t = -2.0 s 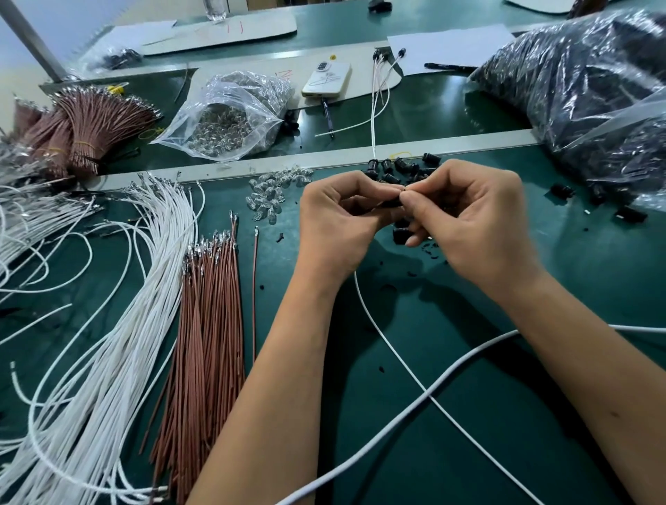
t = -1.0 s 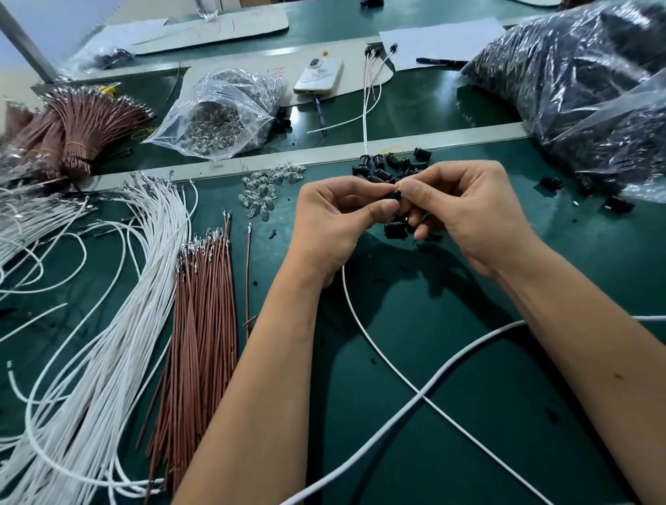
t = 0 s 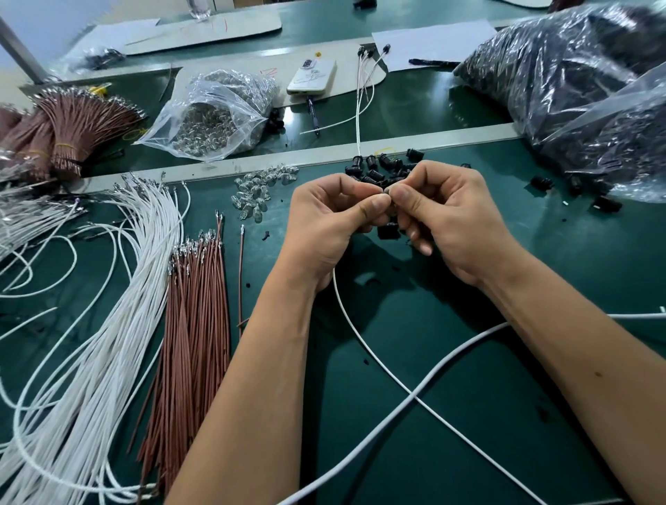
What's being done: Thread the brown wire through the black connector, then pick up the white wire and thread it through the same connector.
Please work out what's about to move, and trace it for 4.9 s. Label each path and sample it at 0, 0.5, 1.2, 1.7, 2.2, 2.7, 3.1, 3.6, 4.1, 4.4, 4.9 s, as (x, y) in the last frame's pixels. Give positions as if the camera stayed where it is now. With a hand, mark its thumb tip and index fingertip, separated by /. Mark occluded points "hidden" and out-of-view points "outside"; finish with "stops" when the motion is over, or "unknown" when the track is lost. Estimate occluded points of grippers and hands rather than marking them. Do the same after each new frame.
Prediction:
small black connector: (386, 194) (393, 189) (395, 198) (393, 200) (394, 198) (394, 186) (399, 187) (402, 181) (395, 192) (391, 197) (394, 206)
thin white wire: (395, 379) (395, 376) (393, 379) (391, 378) (382, 370) (383, 357) (381, 345) (385, 337) (381, 346) (381, 356) (382, 358)
thin brown wire: (242, 323) (246, 319) (246, 321) (249, 319) (243, 327) (309, 284) (358, 254) (361, 254) (291, 306) (246, 339) (250, 327)
left hand: (386, 204)/(378, 201) (390, 204)/(382, 195) (392, 216)/(386, 202) (392, 214)/(387, 203) (393, 221)/(390, 195) (392, 210)/(380, 200) (381, 192)/(398, 199) (392, 198)/(402, 201) (393, 204)/(393, 202) (381, 194)/(388, 210) (383, 208)/(389, 206)
right hand: (389, 187)/(401, 202) (406, 177)/(401, 191) (406, 185)/(400, 195) (401, 188)/(403, 196) (404, 172)/(401, 190) (410, 168)/(398, 177) (413, 165)/(405, 175) (430, 153)/(409, 171) (405, 176)/(401, 180) (399, 186)/(401, 203) (396, 194)/(411, 212)

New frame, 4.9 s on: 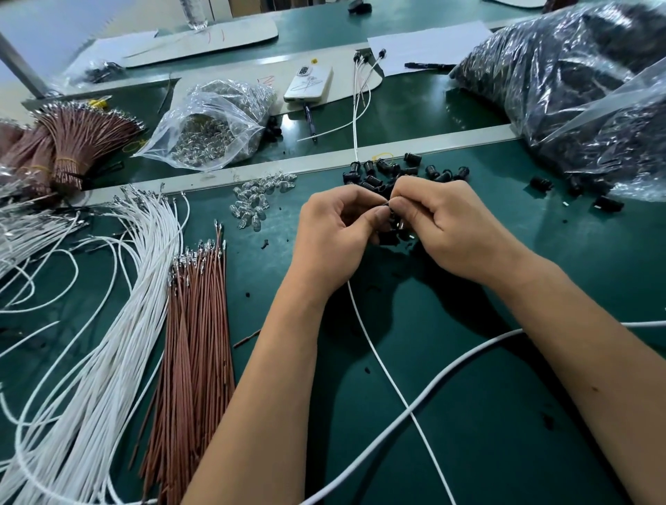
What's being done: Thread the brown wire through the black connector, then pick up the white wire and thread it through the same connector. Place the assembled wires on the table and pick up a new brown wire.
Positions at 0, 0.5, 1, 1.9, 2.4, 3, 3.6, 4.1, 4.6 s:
small black connector: (391, 211) (391, 218) (398, 199) (382, 190) (415, 175) (417, 178) (414, 99) (359, 50) (363, 54)
thin white wire: (383, 365) (374, 370) (375, 360) (387, 346) (388, 349) (385, 348) (400, 292) (384, 153) (358, 100)
thin brown wire: (250, 337) (242, 342) (246, 333) (324, 307) (363, 294) (370, 289) (400, 245) (379, 137) (355, 82)
left hand: (381, 214)/(386, 212) (386, 220)/(384, 216) (399, 213)/(392, 203) (398, 202)/(373, 202) (397, 213)/(392, 210) (405, 218)/(405, 216) (404, 208)/(404, 217) (374, 112)/(375, 110) (352, 105)/(352, 107)
right hand: (393, 200)/(408, 218) (389, 201)/(412, 223) (407, 176)/(409, 209) (390, 185)/(386, 188) (420, 157)/(410, 175) (420, 157)/(415, 178) (397, 125)/(400, 127) (361, 61)/(355, 80) (372, 65)/(377, 71)

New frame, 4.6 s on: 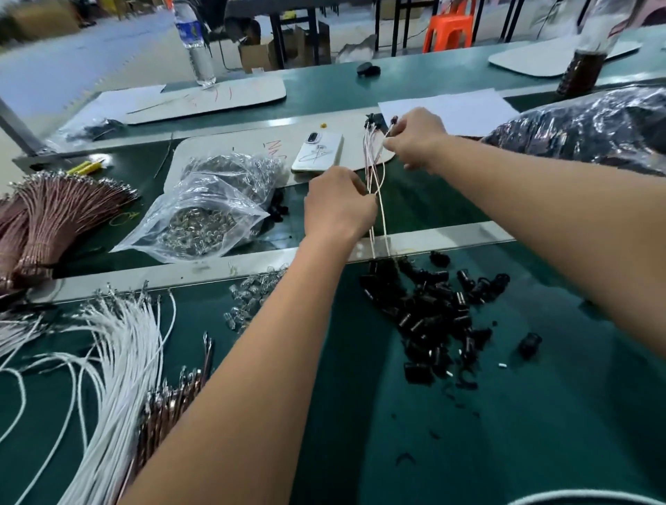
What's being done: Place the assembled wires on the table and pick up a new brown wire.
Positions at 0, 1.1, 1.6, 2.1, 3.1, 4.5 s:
thin brown wire: hidden (189, 453) (279, 345) (493, 275) (539, 303) (567, 323)
left hand: (368, 195)/(369, 197) (91, 340)/(97, 313) (215, 328)/(215, 322) (400, 352)/(393, 341) (408, 362)/(364, 329) (408, 362)/(382, 343)
right hand: (388, 144)/(393, 149) (171, 468)/(208, 472) (299, 286)/(291, 301) (434, 306)/(435, 307) (428, 321)/(441, 318) (421, 323)/(439, 335)

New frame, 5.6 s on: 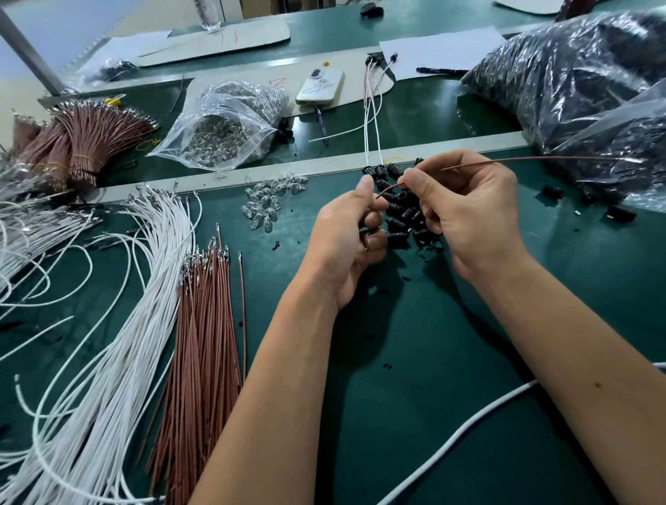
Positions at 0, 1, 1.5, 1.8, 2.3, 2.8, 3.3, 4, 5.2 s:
thin brown wire: (508, 159) (514, 159) (516, 160) (519, 159) (519, 158) (519, 159) (506, 167) (500, 162) (334, 237)
small black connector: (374, 198) (371, 195) (370, 194) (381, 195) (383, 194) (382, 191) (388, 190) (393, 210) (299, 170)
left hand: (369, 186)/(379, 209) (366, 193)/(362, 202) (364, 210)/(369, 194) (367, 205)/(377, 203) (371, 202)/(377, 202) (372, 198)/(378, 194) (386, 206)/(384, 193) (394, 226)/(384, 215) (301, 157)/(292, 154)
right hand: (406, 172)/(420, 175) (415, 170)/(429, 171) (414, 170)/(427, 174) (417, 166)/(432, 169) (412, 168)/(425, 173) (405, 175)/(420, 180) (406, 180)/(420, 185) (396, 194)/(408, 200) (368, 294)/(386, 304)

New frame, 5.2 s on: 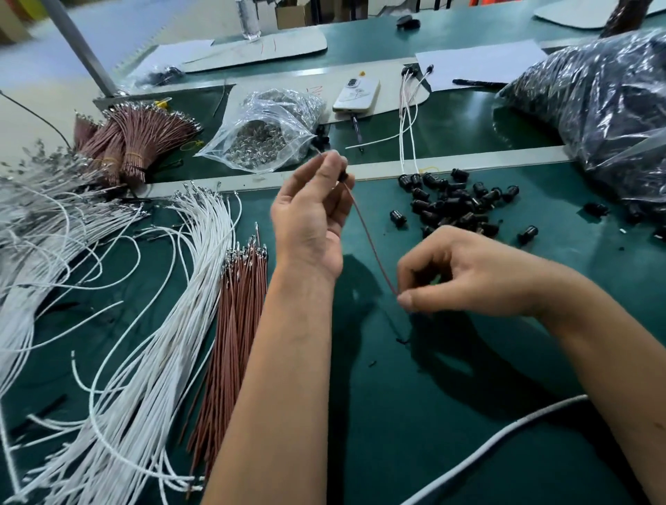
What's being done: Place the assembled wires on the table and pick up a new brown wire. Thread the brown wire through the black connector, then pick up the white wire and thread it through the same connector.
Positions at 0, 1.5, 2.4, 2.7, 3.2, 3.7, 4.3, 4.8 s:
thin brown wire: (371, 242) (384, 263) (391, 317) (393, 316) (399, 311) (399, 316) (397, 318) (392, 315)
small black connector: (341, 175) hidden (401, 218) (412, 223) (413, 213) (416, 214) (422, 220) (404, 215)
thin white wire: hidden (386, 168) (482, 144) (499, 138) (509, 140) (461, 140) (400, 163) (528, 130)
left hand: (344, 162)/(336, 159) (378, 134)/(405, 137) (406, 234)/(402, 207) (416, 243)/(409, 213) (421, 229)/(413, 200) (418, 225)/(424, 193) (423, 234)/(430, 200) (403, 233)/(411, 212)
right hand: (402, 300)/(421, 310) (401, 161)/(399, 198) (469, 190)/(469, 181) (461, 181)/(468, 173) (475, 167)/(479, 169) (457, 182)/(451, 188) (433, 212)/(432, 216) (505, 158)/(476, 152)

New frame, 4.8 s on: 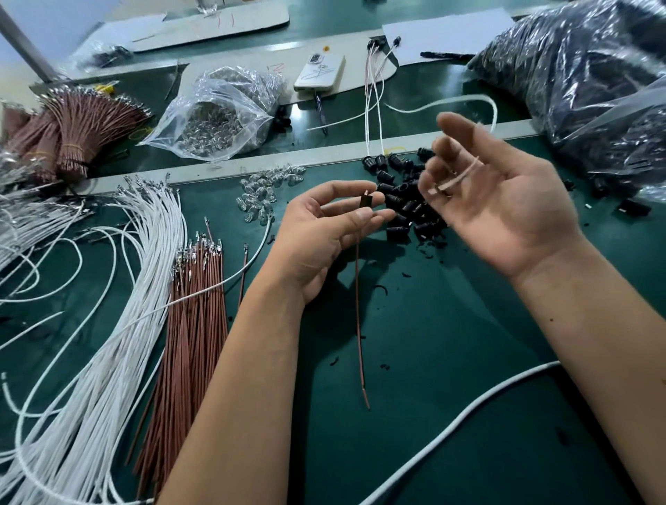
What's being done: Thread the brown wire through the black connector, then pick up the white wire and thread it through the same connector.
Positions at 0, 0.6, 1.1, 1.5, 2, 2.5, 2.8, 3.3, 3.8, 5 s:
thin brown wire: (358, 307) (353, 309) (348, 311) (340, 301) (335, 297) (330, 283) (317, 305) (313, 313) (317, 310) hidden
small black connector: (366, 201) (377, 202) (385, 207) (390, 199) (391, 198) (393, 203) (391, 200) (396, 200) (400, 198) (400, 191)
thin white wire: (489, 102) (472, 126) (463, 144) (455, 137) (447, 141) (440, 133) (441, 129) (442, 136) (444, 134) (437, 135)
left hand: (367, 220)/(374, 197) (370, 215)/(377, 193) (374, 219)/(382, 202) (368, 218)/(386, 199) (381, 221)/(389, 197) (385, 219)/(390, 200) (383, 218)/(382, 200) (388, 214)/(387, 198) (392, 204)/(390, 203) (394, 203)/(383, 197)
right hand: (467, 134)/(436, 129) (421, 171)/(406, 171) (413, 176)/(401, 186) (411, 177)/(415, 185) (414, 179)/(417, 190) (407, 188)/(412, 197) (409, 180)/(412, 199) (411, 180)/(422, 200) (413, 171)/(424, 194) (408, 175)/(419, 195)

